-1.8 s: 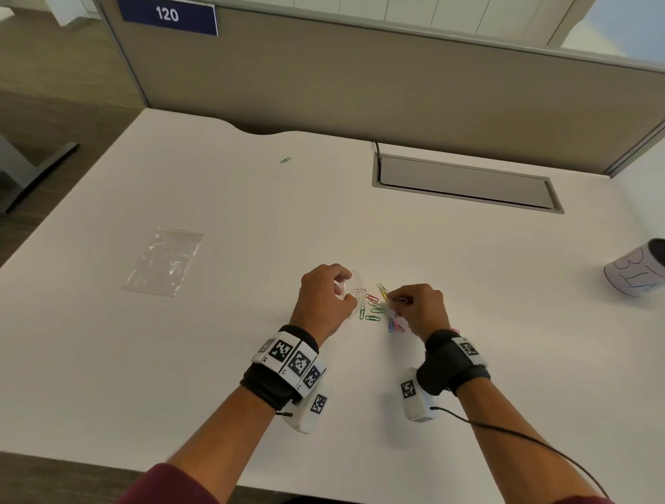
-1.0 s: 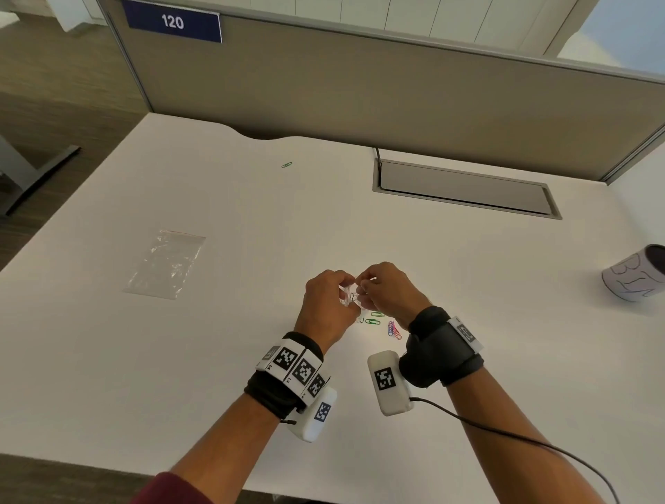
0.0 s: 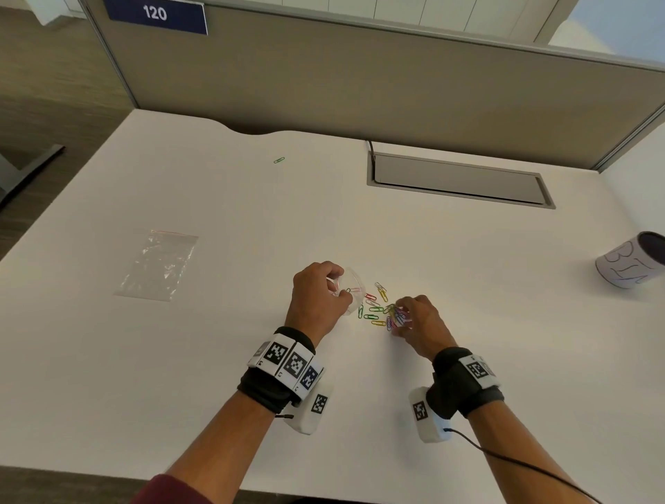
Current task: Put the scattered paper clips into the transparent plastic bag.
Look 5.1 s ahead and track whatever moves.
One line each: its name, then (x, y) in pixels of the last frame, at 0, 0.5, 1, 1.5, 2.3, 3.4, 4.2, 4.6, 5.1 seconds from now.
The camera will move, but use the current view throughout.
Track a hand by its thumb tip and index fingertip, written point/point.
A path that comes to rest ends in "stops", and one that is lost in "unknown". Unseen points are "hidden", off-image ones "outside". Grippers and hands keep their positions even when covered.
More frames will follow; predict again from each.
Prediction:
clear zip bag with paper clips: (349, 288) (343, 284) (343, 280) (341, 280) (317, 269) (303, 223) (337, 285) (353, 298) (354, 297)
bunch of colored paper clips: (380, 311) (369, 307) (363, 309) (371, 305) (371, 305) (371, 305) (364, 306) (375, 312) (375, 312)
left hand: (347, 291)/(342, 272) (341, 286)/(335, 267) (339, 284)/(335, 266) (337, 285)/(333, 266) (316, 262)/(306, 242) (305, 221)/(299, 204) (335, 291)/(333, 272) (350, 303)/(345, 283) (347, 299)/(345, 280)
right hand: (393, 334)/(399, 307) (367, 328)/(366, 289) (378, 306)/(367, 304) (381, 293)/(377, 288) (328, 223)/(324, 227) (297, 177)/(282, 166) (374, 288)/(361, 284) (399, 315)/(396, 296) (387, 300)/(387, 286)

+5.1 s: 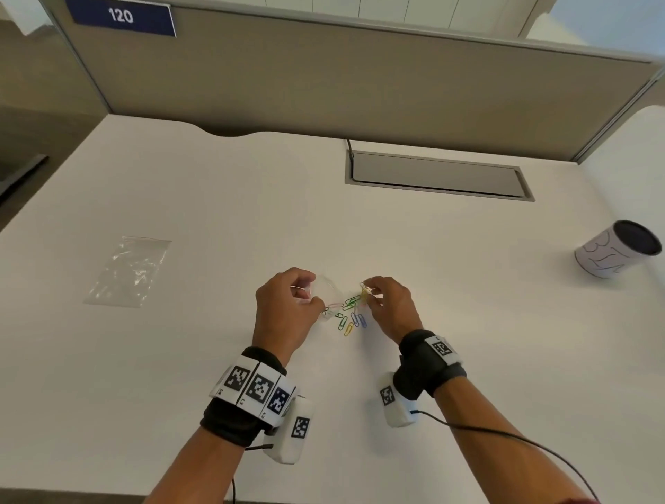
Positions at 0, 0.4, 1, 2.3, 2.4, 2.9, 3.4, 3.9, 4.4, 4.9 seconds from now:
clear zip bag with paper clips: (324, 296) (322, 298) (325, 302) (307, 302) (309, 302) (313, 305) (318, 307) (310, 304) (316, 305) (318, 306)
bunch of colored paper clips: (350, 315) (347, 318) (347, 321) (337, 315) (339, 316) (341, 316) (355, 327) (363, 322) (359, 322) hidden
left hand: (316, 299)/(314, 279) (314, 298)/(313, 282) (317, 302)/(314, 285) (292, 293)/(293, 285) (294, 294)/(295, 286) (299, 297)/(300, 289) (307, 296)/(306, 287) (295, 297)/(295, 287) (302, 299)/(301, 289) (304, 298)/(302, 288)
right hand: (363, 299)/(363, 285) (349, 330)/(341, 307) (358, 315)/(353, 310) (351, 331)/(331, 318) (354, 330)/(337, 321) (347, 320)/(347, 321) (332, 297)/(329, 294) (358, 340)/(366, 318) (366, 322)/(368, 322) (347, 300)/(347, 298)

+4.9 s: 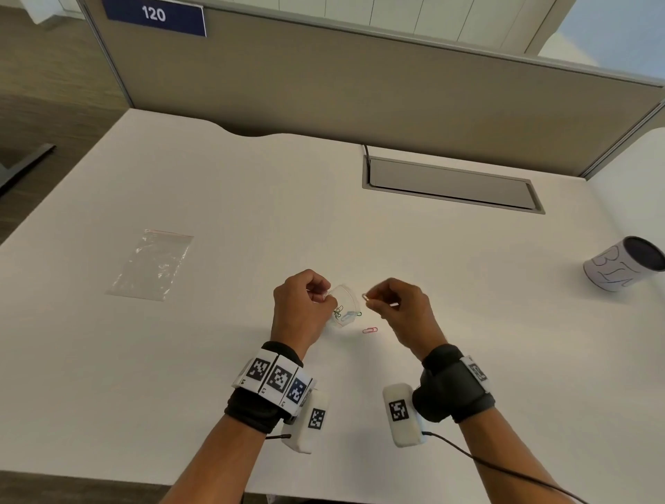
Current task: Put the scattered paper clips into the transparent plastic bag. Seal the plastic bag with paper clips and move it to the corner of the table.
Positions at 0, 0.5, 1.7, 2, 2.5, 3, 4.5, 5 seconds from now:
clear zip bag with paper clips: (344, 307) (334, 304) (332, 303) (336, 303) (327, 301) (338, 314) (346, 330) (351, 335)
left hand: (330, 298)/(329, 288) (318, 296)/(318, 287) (317, 295)/(316, 285) (326, 295)/(325, 284) (319, 286)/(315, 276) (298, 306)/(315, 274) (349, 315)/(345, 309) (363, 309)/(360, 309)
right hand: (371, 302)/(370, 300) (370, 334)/(372, 326) (362, 304)/(366, 304) (349, 306)/(352, 304) (325, 321)/(332, 316) (359, 302)/(356, 304) (376, 314)/(374, 314) (370, 314)/(368, 317)

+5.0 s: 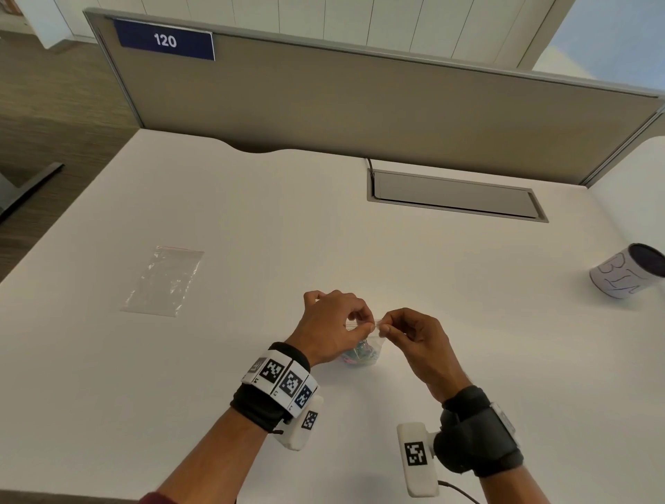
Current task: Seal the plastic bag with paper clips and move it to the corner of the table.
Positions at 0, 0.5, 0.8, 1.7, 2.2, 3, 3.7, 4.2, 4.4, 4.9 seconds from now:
left hand: (375, 321)/(372, 321) (376, 325)/(373, 320) (373, 323)/(370, 325) (372, 327)/(366, 318) (346, 316)/(346, 317) (343, 320)/(342, 321) (347, 321)/(348, 323) (350, 324)/(347, 320) (352, 323)/(348, 325) (357, 327)/(353, 321)
right hand: (382, 326)/(380, 330) (384, 327)/(382, 333) (382, 329)/(383, 331) (378, 328)/(379, 332) (382, 325)/(382, 329) (358, 323)/(358, 324) (353, 318)/(354, 323) (358, 324)/(362, 328) (357, 328)/(360, 328) (368, 328)/(370, 331)

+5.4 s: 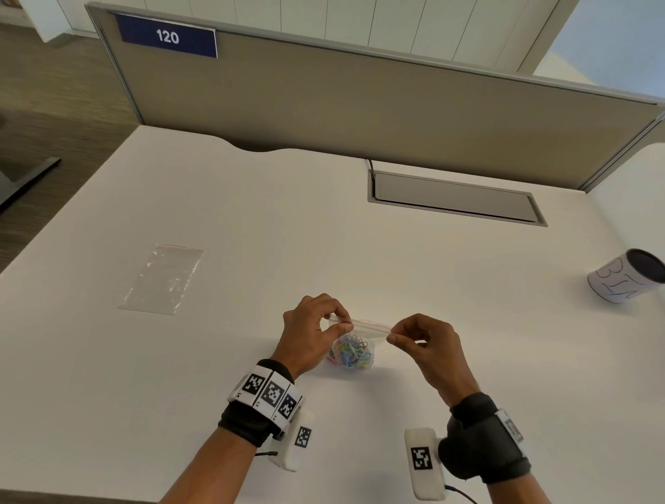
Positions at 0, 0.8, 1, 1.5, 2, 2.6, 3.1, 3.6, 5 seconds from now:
clear zip bag with paper clips: (355, 346) (353, 346) (351, 345) (349, 343) (365, 346) (371, 340) (371, 337) (366, 335) hidden
left hand: (353, 325)/(349, 325) (359, 325)/(353, 324) (356, 322)/(349, 320) (350, 323)/(345, 312) (374, 321)/(368, 320) (370, 315)/(364, 316) (368, 315)/(362, 315) (359, 312)/(350, 314) unknown
right hand: (389, 336)/(395, 337) (372, 327)/(375, 325) (369, 322)/(369, 326) (381, 328)/(382, 324) (380, 330)/(378, 328) (388, 324)/(386, 324) (396, 325)/(394, 323) (396, 324)/(394, 323) unknown

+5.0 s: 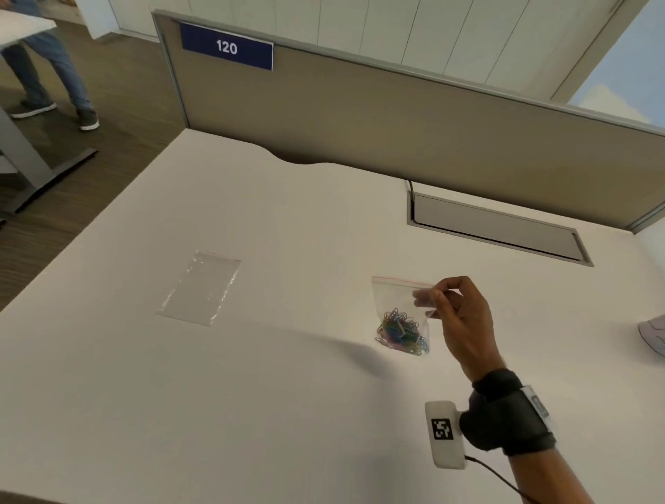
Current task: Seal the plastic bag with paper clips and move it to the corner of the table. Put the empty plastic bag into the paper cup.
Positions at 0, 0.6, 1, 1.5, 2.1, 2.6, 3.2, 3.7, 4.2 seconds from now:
empty clear zip bag: (201, 288) (201, 288) (201, 288) (201, 288) (201, 288) hidden hidden (476, 439) (614, 468)

